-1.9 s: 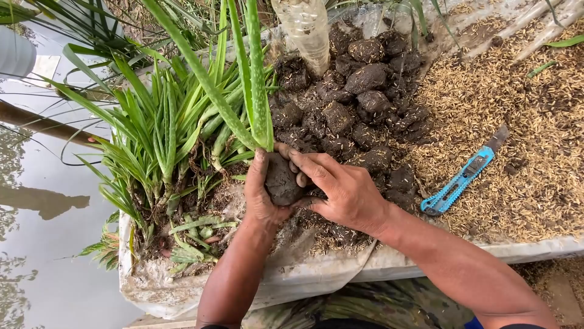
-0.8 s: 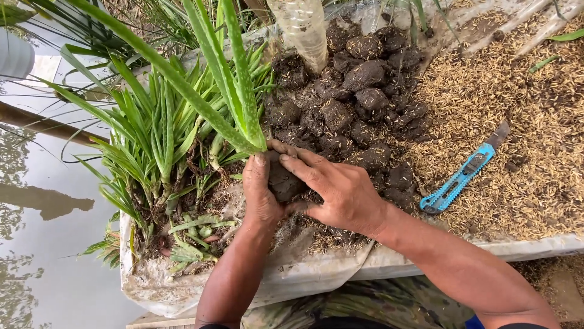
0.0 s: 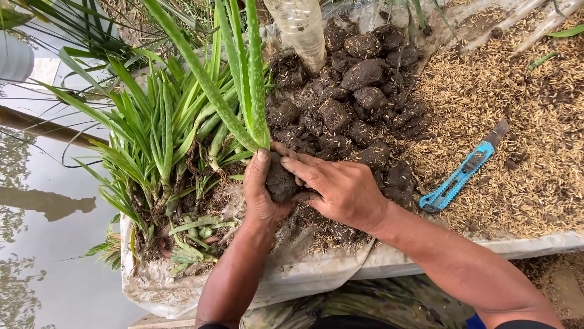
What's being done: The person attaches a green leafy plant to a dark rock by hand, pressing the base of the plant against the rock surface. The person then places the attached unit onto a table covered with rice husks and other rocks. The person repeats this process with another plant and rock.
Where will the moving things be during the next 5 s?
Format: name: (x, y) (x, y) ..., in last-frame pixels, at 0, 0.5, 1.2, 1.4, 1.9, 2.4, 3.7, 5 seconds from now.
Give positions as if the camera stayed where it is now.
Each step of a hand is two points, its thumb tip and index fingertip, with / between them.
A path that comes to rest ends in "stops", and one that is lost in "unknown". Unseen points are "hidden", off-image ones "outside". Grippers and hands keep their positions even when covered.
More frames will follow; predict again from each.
aloe vera plant with dark mud ball: (259, 143) (254, 143) (265, 149) (270, 153) (250, 149) (256, 159) (268, 162) (269, 154)
left hand: (261, 153)/(283, 152) (256, 155)/(278, 149) (260, 159)/(291, 164) (266, 165)/(295, 171) (268, 167)/(276, 149) (274, 165)/(289, 159) (287, 168)/(294, 161) (282, 172)/(291, 160)
right hand: (295, 191)/(281, 160) (288, 203)/(278, 153) (303, 199)/(299, 154) (298, 204)/(296, 154) (298, 191)/(290, 144) (301, 205)/(289, 160) (302, 181)/(290, 161) (295, 206)/(289, 168)

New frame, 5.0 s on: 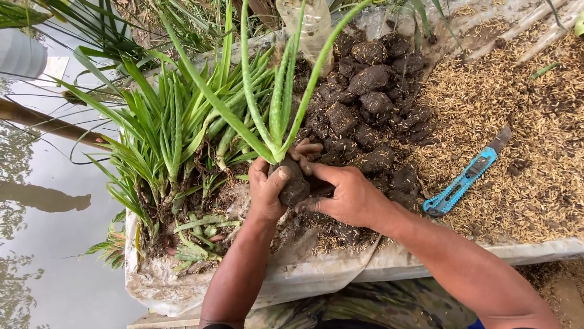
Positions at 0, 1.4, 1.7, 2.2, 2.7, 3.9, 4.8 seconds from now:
aloe vera plant with dark mud ball: (276, 154) (234, 157) (253, 157) (260, 150) (258, 153) (265, 158) (260, 155)
left hand: (288, 172)/(297, 161) (254, 162)/(258, 153) (267, 163)/(271, 155) (272, 158)/(279, 150) (280, 158)/(277, 148) (271, 170)/(277, 156) (267, 171)/(290, 142)
right hand: (300, 206)/(295, 169) (286, 209)/(275, 147) (295, 193)/(287, 148) (304, 185)/(289, 147) (302, 194)/(292, 149) (298, 188)/(292, 149) (302, 180)/(289, 151)

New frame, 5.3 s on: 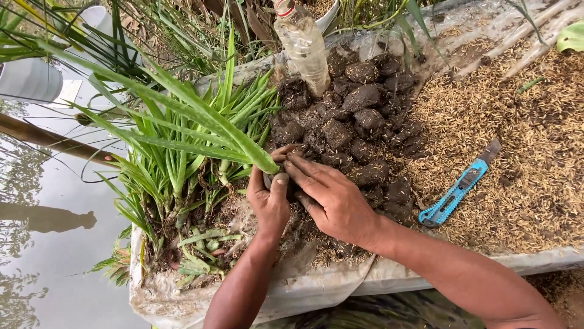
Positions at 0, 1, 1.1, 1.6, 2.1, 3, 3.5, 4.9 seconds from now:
aloe vera plant with dark mud ball: (265, 162) (281, 155) (286, 155) (279, 167) (274, 165) (251, 171) (258, 171) (250, 169)
left hand: (282, 173)/(283, 157) (278, 176)/(282, 153) (289, 174)/(292, 149) (282, 169)/(293, 151) (279, 173)/(282, 148) (271, 177)/(278, 178) (272, 181)/(282, 181) (264, 172)/(273, 174)
right hand: (298, 195)/(285, 161) (297, 194)/(293, 152) (301, 190)/(296, 151) (301, 188)/(291, 167) (298, 203)/(293, 161) (298, 206)/(288, 190) (295, 210)/(294, 193) (287, 212)/(286, 195)

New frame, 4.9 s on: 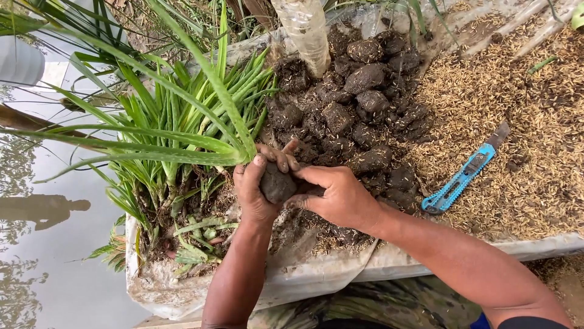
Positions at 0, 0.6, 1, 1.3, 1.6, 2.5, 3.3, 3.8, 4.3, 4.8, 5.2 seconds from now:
aloe vera plant with dark mud ball: (246, 154) (251, 147) (271, 153) (254, 151) (258, 156) (262, 161) (259, 153) (256, 159) (258, 140) (259, 145) (243, 147)
left hand: (261, 158)/(270, 160) (260, 148)/(273, 153) (285, 164)/(296, 170) (271, 153)/(278, 154) (286, 158)/(284, 157) (290, 158)/(288, 159) (271, 156)/(283, 160) (273, 161)/(277, 157) (276, 163)/(282, 132) (282, 165)/(285, 148) (265, 161)/(268, 142)
right hand: (286, 199)/(284, 181) (296, 192)/(300, 174) (296, 209)/(283, 146) (283, 213)/(276, 149) (287, 203)/(282, 145) (292, 202)/(283, 141) (292, 206)/(285, 152) (291, 210)/(277, 154) (296, 186)/(290, 138) (296, 202)/(282, 151) (286, 198)/(283, 146)

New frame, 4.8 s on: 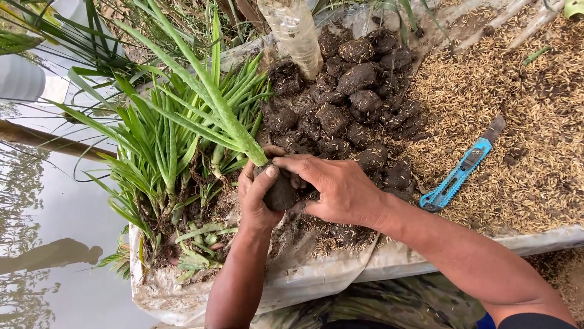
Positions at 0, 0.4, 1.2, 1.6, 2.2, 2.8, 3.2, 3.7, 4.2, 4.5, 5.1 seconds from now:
aloe vera plant with dark mud ball: (253, 152) (237, 154) (223, 170) (231, 170) (255, 153) (249, 151) (252, 154) (252, 153) (260, 150) (267, 151) (270, 145)
left hand: (276, 171)/(280, 153) (259, 168)/(262, 148) (251, 163)/(248, 161) (261, 167)/(260, 165) (274, 182)/(281, 137) (255, 168)/(276, 160) (268, 168)/(279, 154) (252, 167)/(272, 151) (257, 164)/(269, 145) (264, 164)/(273, 142) (252, 157)/(274, 141)
right hand: (292, 207)/(274, 157) (282, 203)/(275, 152) (286, 198)/(271, 164) (290, 191)/(273, 179) (290, 193)/(281, 155) (291, 188)/(279, 162) (287, 196)/(276, 165) (289, 188)/(278, 153) (289, 197)/(278, 149) (289, 195)/(277, 155) (292, 188)/(285, 139)

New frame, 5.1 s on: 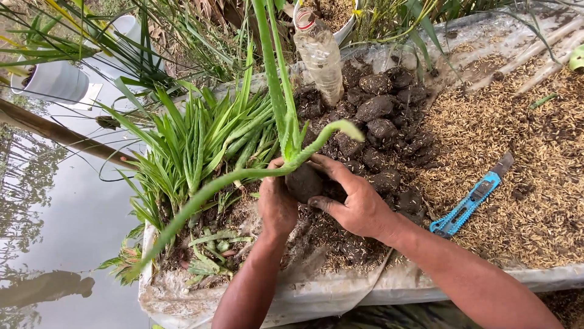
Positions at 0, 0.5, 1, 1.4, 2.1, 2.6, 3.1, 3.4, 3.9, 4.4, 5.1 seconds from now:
aloe vera plant with dark mud ball: (292, 160) (287, 163) (293, 161) (292, 165) (281, 156) (263, 147) (302, 138) (326, 131) (286, 159) (289, 159) (296, 157)
left hand: (273, 170)/(295, 158) (274, 177)/(298, 148) (280, 176)/(301, 163) (281, 179)/(299, 169) (283, 175)/(288, 156) (282, 159)/(279, 148) (318, 149)/(318, 142) (329, 143)/(344, 141) (279, 169)/(307, 162) (291, 173)/(309, 160) (297, 174)/(307, 154)
right hand: (309, 201)/(307, 156) (308, 205)/(302, 165) (313, 202)/(306, 166) (308, 204)/(293, 174) (307, 196)/(292, 168) (317, 188)/(316, 153) (363, 171)/(362, 145) (368, 192)/(368, 156) (313, 209)/(315, 179) (306, 209)/(300, 176) (315, 200)/(322, 152)

